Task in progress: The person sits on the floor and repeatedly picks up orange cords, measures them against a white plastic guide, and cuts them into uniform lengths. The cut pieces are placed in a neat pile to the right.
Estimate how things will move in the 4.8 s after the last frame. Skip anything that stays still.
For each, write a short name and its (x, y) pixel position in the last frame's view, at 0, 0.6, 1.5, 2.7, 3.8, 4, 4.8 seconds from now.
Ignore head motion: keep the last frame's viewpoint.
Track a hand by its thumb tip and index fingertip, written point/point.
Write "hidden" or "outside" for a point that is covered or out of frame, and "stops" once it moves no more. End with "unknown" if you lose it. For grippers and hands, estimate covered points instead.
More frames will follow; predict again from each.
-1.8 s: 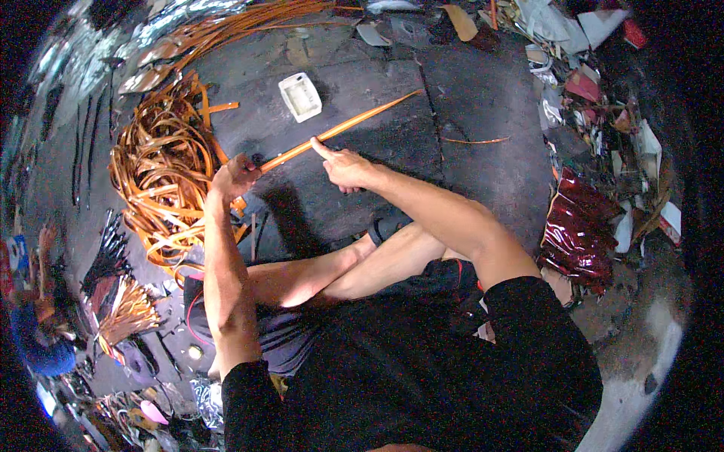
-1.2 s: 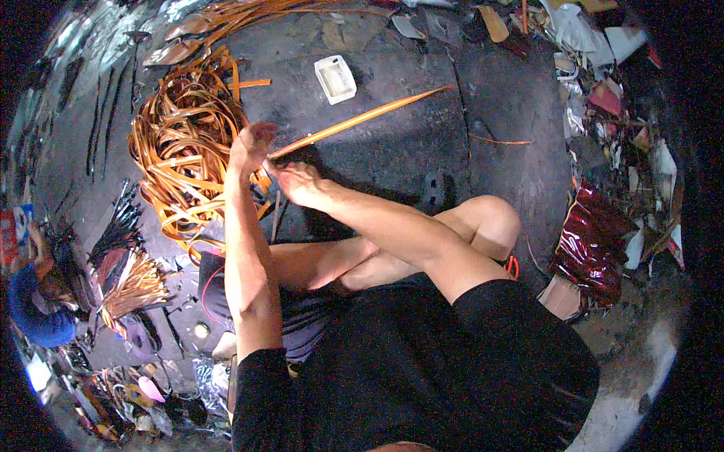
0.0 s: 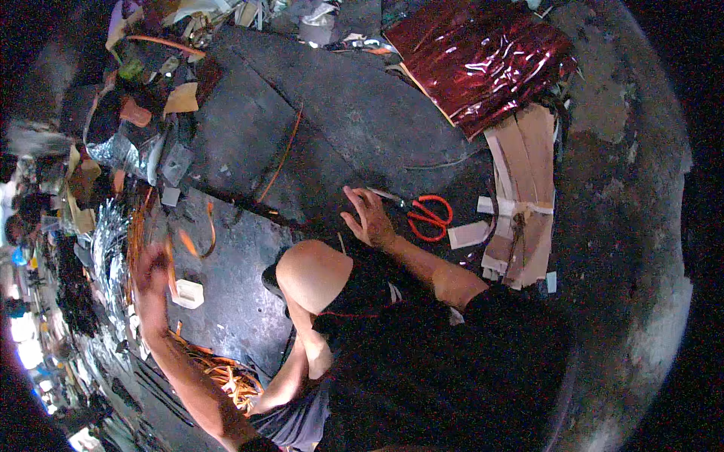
flat orange strap: (188, 242) (340, 31) (337, 95) stops
flat orange strap: hidden hidden hidden (174, 376) (194, 291) stops
left hand: (160, 261)/(161, 247) (318, 59)/(323, 66) (226, 350)/(219, 344) (198, 369)/(189, 357) (213, 311)/(214, 309) (213, 294)/(211, 292) (215, 298)/(210, 287)
right hand: (346, 214)/(348, 188) (348, 215)/(357, 185) (337, 172)/(345, 146) (181, 347)/(154, 336) (204, 227)/(194, 219) (189, 244)/(175, 229) (175, 274)/(180, 262)

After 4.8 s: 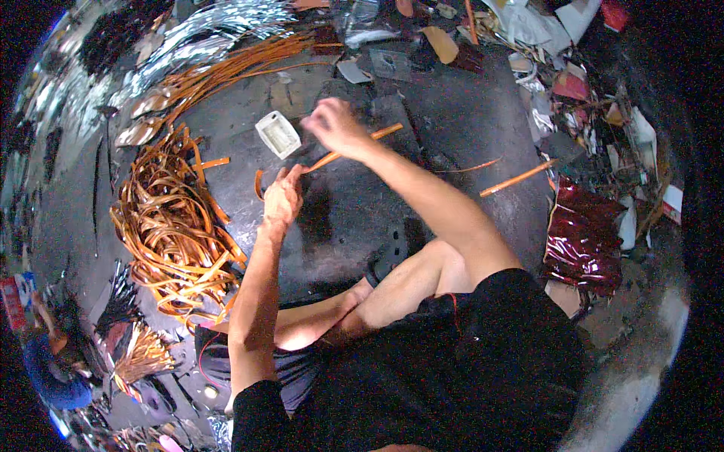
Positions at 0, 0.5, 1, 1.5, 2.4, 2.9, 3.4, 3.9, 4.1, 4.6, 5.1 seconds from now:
flat orange strap: (328, 158) (337, 153) (319, 166) (296, 176) (502, 143) (576, 110) (523, 158) (519, 155) (519, 155) (519, 149) (530, 157)
left hand: (295, 185)/(304, 171) (298, 181)/(305, 167) (250, 206)/(251, 209) (218, 207)/(219, 205) (442, 102)/(442, 92) (578, 110)/(576, 113) (472, 169)/(471, 162) (359, 195)/(359, 190) (328, 209)/(327, 204) (483, 160)/(478, 153) (499, 171)/(494, 166)
right hand: (304, 125)/(314, 122) (398, 146)/(398, 122) (333, 193)/(318, 164) (261, 239)/(240, 211) (484, 236)/(507, 233) (473, 235)/(498, 230) (473, 236)/(498, 231) (482, 232)/(504, 227) (496, 189)/(511, 184) (503, 160)/(507, 162) (511, 168)/(504, 164)

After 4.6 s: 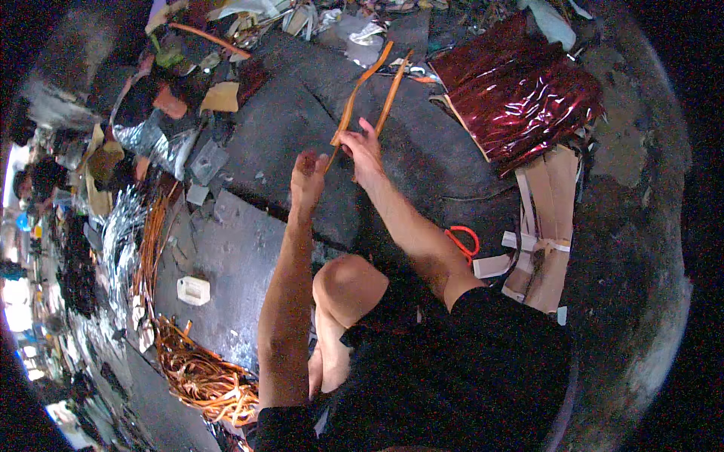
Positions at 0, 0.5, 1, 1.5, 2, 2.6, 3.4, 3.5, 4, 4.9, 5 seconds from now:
flat orange strap: (350, 104) (365, 99) (369, 117) stops
flat orange strap: hidden hidden hidden hidden hidden (171, 416) (208, 327) (216, 304) (220, 304) (215, 287) (217, 280)
left hand: (323, 157)/(319, 152) (340, 153)/(336, 152) (326, 180)/(321, 179) (307, 210)/(306, 210) (224, 365)/(219, 360) (175, 409)/(180, 404) (218, 344)/(225, 345) (222, 323)/(230, 324) (235, 302)/(233, 296) (231, 294)/(229, 285) (233, 293)/(231, 285)
right hand: (342, 133)/(361, 120) (361, 128)/(360, 125) (375, 98)/(396, 88) (375, 182)/(385, 155) (288, 257)/(273, 211) (267, 307)/(246, 281) (233, 260)/(226, 258) (237, 237)/(231, 231) (212, 302)/(197, 276) (252, 211)/(242, 192) (262, 211)/(252, 190)

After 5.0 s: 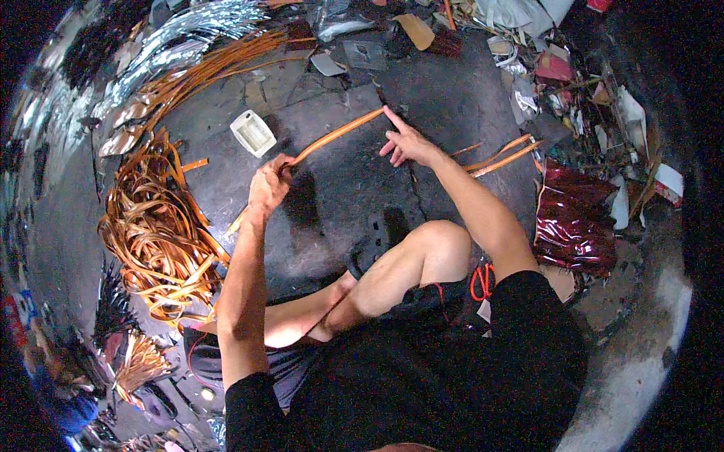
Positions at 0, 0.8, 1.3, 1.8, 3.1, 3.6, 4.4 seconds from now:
flat orange strap: (312, 147) (293, 160) (284, 165) (303, 158) (508, 140) (492, 140) (492, 140)
left hand: (286, 173)/(291, 163) (226, 204)/(229, 208) (207, 201)/(209, 198) (238, 211)/(241, 203) (461, 144)/(456, 142) (373, 142)/(358, 150) (125, 241)/(123, 248)
right hand: (389, 133)/(389, 110) (300, 189)/(289, 162) (244, 234)/(224, 207) (374, 189)/(372, 157) (456, 214)/(482, 206) (463, 211)/(483, 204) (497, 175)/(516, 167)

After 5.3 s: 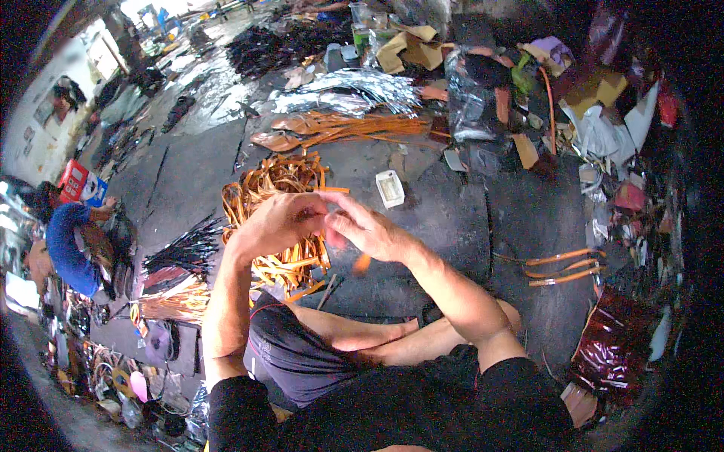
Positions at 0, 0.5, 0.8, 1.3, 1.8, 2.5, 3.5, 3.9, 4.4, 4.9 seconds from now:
flat orange strap: (361, 262) (409, 227) (399, 234) (395, 232) (413, 225) (400, 230) (418, 223) (417, 225) (410, 226) (418, 219)
left hand: (317, 219)/(315, 215) (351, 235)/(354, 235) (368, 244)/(371, 239) (369, 242)/(373, 235) (365, 239)/(373, 231) (371, 239)/(375, 237) (385, 235)/(391, 230) (362, 237)/(365, 237) (343, 231)/(347, 226) (356, 244)/(360, 239)
right hand: (336, 221)/(326, 195) (464, 215)/(461, 206) (417, 207)/(424, 187) (381, 205)/(395, 193) (474, 217)/(475, 202) (403, 231)/(403, 218) (453, 229)/(458, 207) (420, 246)/(418, 222) (348, 268)/(337, 245) (517, 257)/(521, 245)

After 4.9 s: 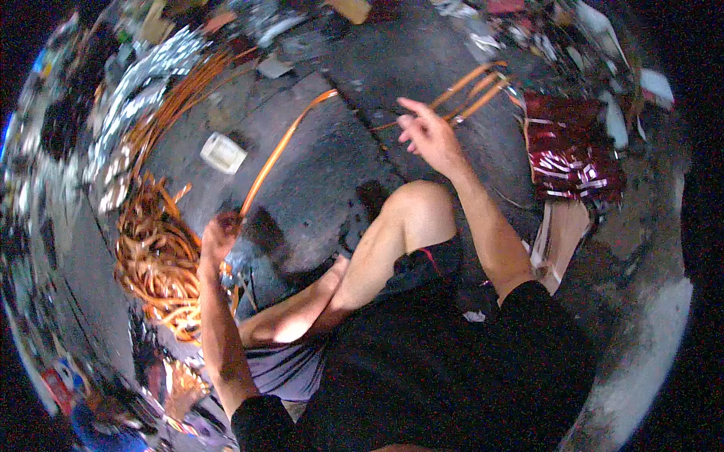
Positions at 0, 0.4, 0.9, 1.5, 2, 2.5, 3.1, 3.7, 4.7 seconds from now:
flat orange strap: (277, 153) (351, 33) (508, 14) (452, 81) stops
flat orange strap: hidden hidden hidden hidden hidden (137, 282) (134, 272) (279, 220) (269, 168)
left hand: (238, 225)/(237, 217) (303, 45)/(302, 44) outside (405, 93)/(395, 97) (202, 236)/(199, 225) (157, 286)/(156, 295) (129, 270)/(126, 267) (224, 247)/(240, 244) (228, 220)/(232, 222)
right hand: (404, 128)/(401, 110) (455, 159)/(475, 150) (442, 164)/(465, 151) (441, 165)/(464, 153) (445, 158)/(463, 143) (445, 100)/(466, 80) (231, 200)/(209, 171) (238, 226)/(234, 218) (317, 117)/(308, 111)

